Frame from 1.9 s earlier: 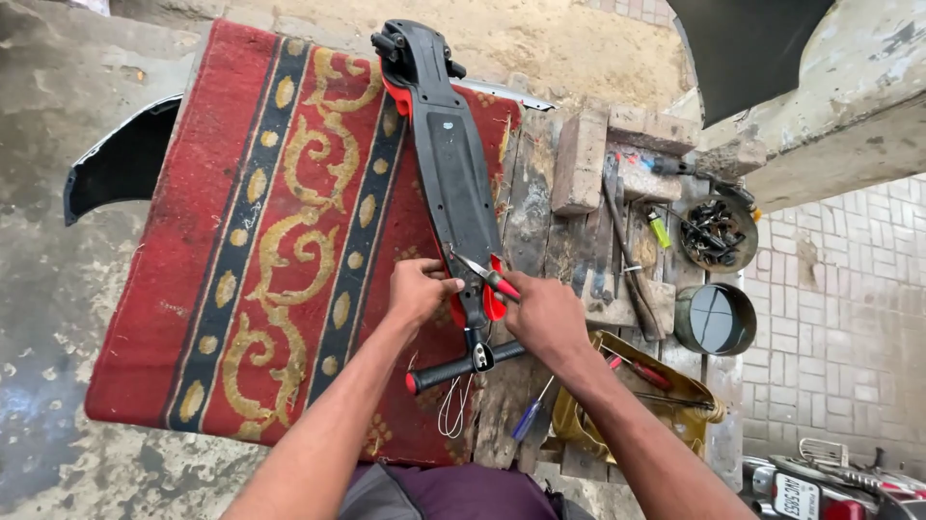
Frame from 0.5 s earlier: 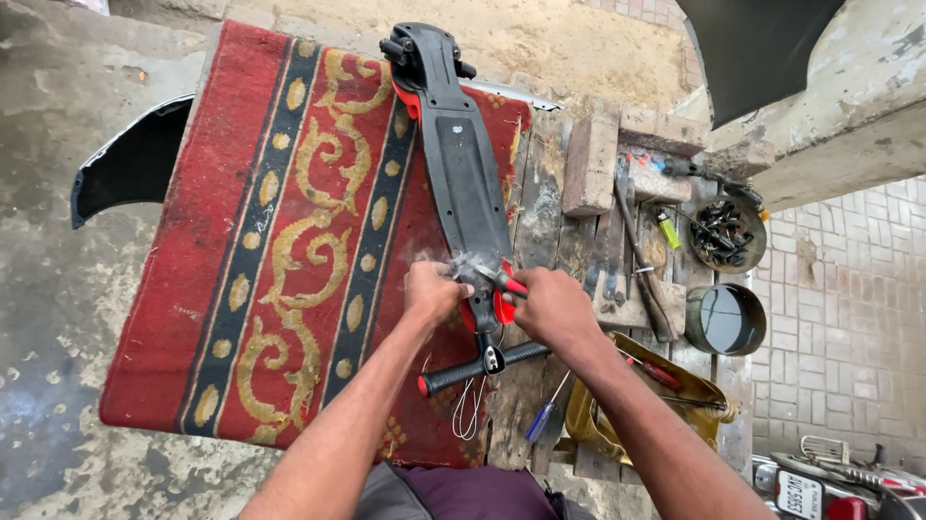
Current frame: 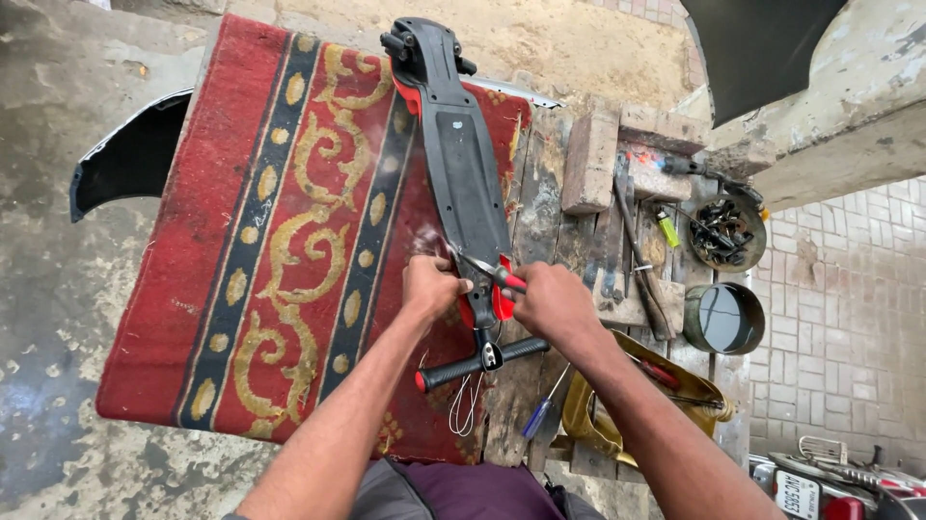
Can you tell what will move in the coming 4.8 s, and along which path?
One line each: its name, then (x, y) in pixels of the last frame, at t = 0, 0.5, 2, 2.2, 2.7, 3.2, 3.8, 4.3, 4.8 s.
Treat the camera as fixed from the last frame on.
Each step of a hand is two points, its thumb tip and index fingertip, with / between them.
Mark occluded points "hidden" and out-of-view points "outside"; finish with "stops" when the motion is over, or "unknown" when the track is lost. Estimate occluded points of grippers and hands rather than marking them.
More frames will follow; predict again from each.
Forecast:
red-handled needle-nose pliers: (498, 273) (507, 284) (491, 293) stops
left hand: (471, 288)/(463, 286) (464, 288)/(458, 277) (467, 290)/(451, 267) (464, 289)/(455, 270) (460, 289)/(454, 275) (463, 290)/(455, 275) (462, 290)/(454, 277) (457, 290)/(451, 290) (457, 290)/(449, 290)
right hand: (508, 300)/(507, 293) (513, 312)/(508, 304) (507, 318)/(507, 311) stops

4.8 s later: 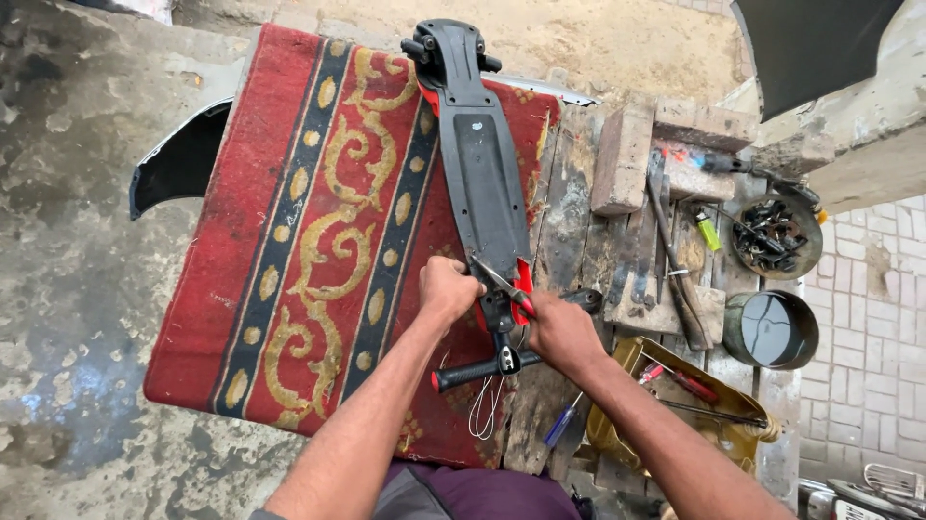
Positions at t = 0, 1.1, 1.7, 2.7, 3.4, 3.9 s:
red-handled needle-nose pliers: (515, 293) (518, 295) (521, 293) (519, 290) (604, 309) (668, 328)
left hand: (478, 292)/(470, 292) (482, 292)/(476, 292) (481, 292)/(477, 291) (484, 291)/(480, 288) (485, 292)/(476, 274) (479, 290)/(468, 274)
right hand: (531, 321)/(531, 318) (531, 321)/(532, 320) (535, 315)/(535, 317) (532, 316)/(535, 316) (591, 313)/(601, 306) (664, 341)/(692, 332)

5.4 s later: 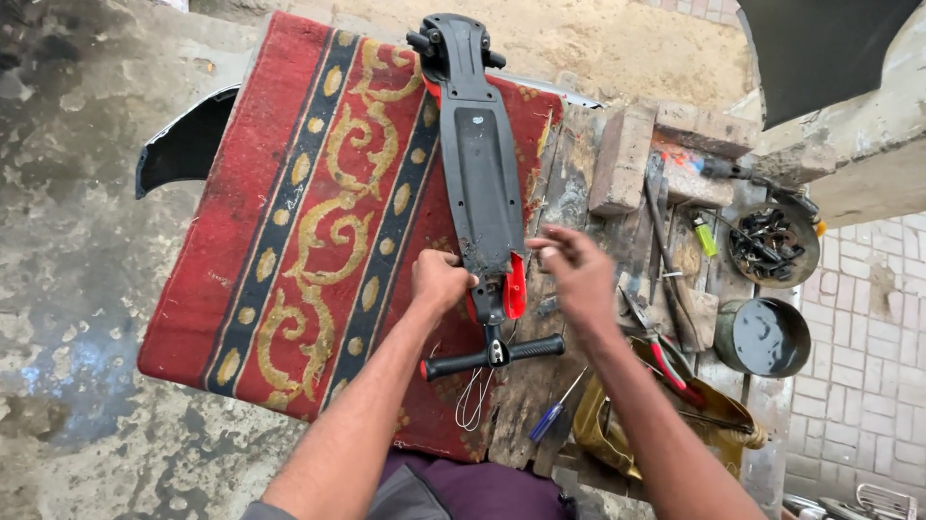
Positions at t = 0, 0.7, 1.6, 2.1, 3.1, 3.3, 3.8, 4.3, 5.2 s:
left hand: (470, 281)/(467, 277) (460, 272)/(467, 270) (462, 278)/(467, 269) (456, 273)/(468, 277) (470, 274)/(471, 266) (482, 272)/(481, 264) (495, 275)/(488, 274) (493, 274)/(485, 274) (478, 268)/(486, 264)
right hand: (540, 260)/(539, 233) (505, 282)/(475, 238) (503, 282)/(482, 219) (500, 299)/(463, 247) (497, 290)/(485, 238) (508, 291)/(506, 240) (506, 294)/(517, 244) (506, 288)/(517, 244) (502, 300)/(492, 238)

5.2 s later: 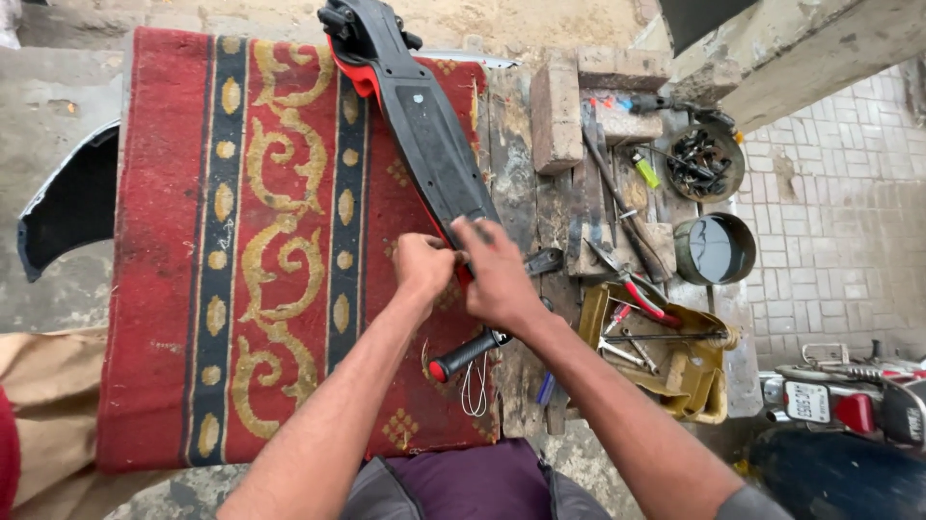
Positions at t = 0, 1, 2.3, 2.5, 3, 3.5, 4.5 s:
red-handled needle-nose pliers: (628, 280) (628, 280) (628, 280) (628, 280) (628, 280) (628, 280) (612, 267)
left hand: (449, 256)/(456, 251) (458, 262)/(457, 255) (461, 261)/(444, 249) (469, 256)/(458, 249) (468, 257)/(464, 260) (451, 255)/(462, 248) (469, 260)/(455, 248)
right hand: (483, 282)/(456, 224) (509, 273)/(495, 227) (706, 244)/(714, 263) (660, 265)/(671, 271) (500, 254)/(477, 204) (484, 265)/(455, 218) (609, 290)/(620, 266)

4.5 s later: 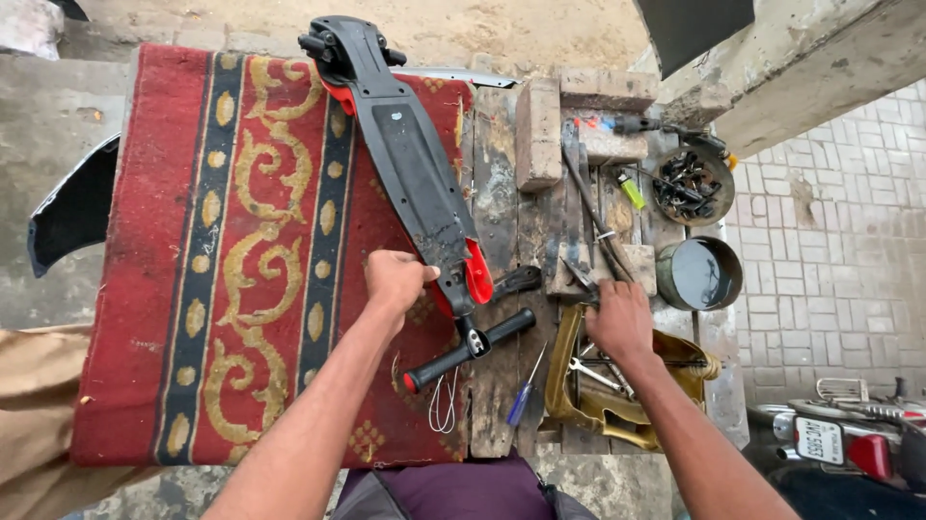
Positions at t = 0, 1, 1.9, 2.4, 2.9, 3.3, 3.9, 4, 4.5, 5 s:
red-handled needle-nose pliers: (590, 289) (648, 161) (627, 142) (641, 144) (630, 136) (623, 135) (632, 142) stops
right hand: (588, 312)/(600, 288) (653, 193)/(647, 166) (642, 165)/(626, 142) (655, 167)/(643, 141) (635, 162)/(632, 149) (632, 158)/(626, 148) (638, 166)/(631, 144) (638, 164)/(630, 145) (637, 164)/(642, 166) (633, 175)/(641, 175)

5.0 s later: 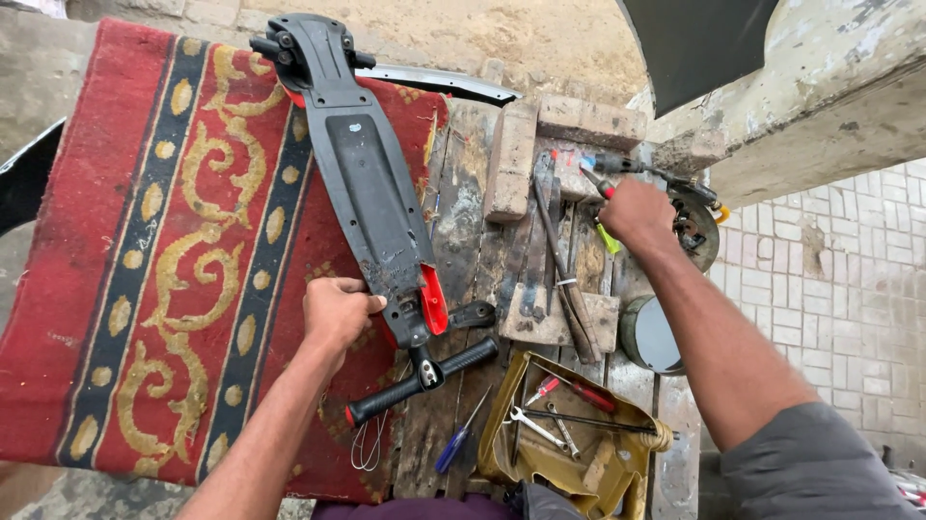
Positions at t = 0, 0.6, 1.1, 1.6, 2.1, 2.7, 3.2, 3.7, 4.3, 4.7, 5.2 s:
red-handled needle-nose pliers: (605, 188) (606, 193) (605, 191) (607, 192) (606, 189) (605, 177) (484, 255) (379, 304) (365, 311) stops
black and red toy scooter: (376, 196) (375, 196) (376, 196) (374, 197) (375, 194) (374, 197) (365, 197) (350, 205) (341, 206) (335, 208) (329, 210)
left hand: (384, 306)/(370, 286) (384, 306)/(371, 288) (383, 304)/(368, 287) (382, 304)/(367, 286) (385, 303)/(369, 286) (382, 305)/(368, 287) (364, 304)/(349, 284) (351, 312)/(344, 291) (340, 316)/(339, 296) (337, 320)/(338, 306) (326, 322)/(322, 319)
right hand: (607, 217)/(618, 216) (607, 220)/(619, 220) (609, 219)/(618, 220) (606, 216)/(620, 218) (605, 217)/(618, 221) (604, 202)/(619, 205) (478, 282)/(480, 266) (384, 334)/(386, 310) (368, 336)/(373, 312) stops

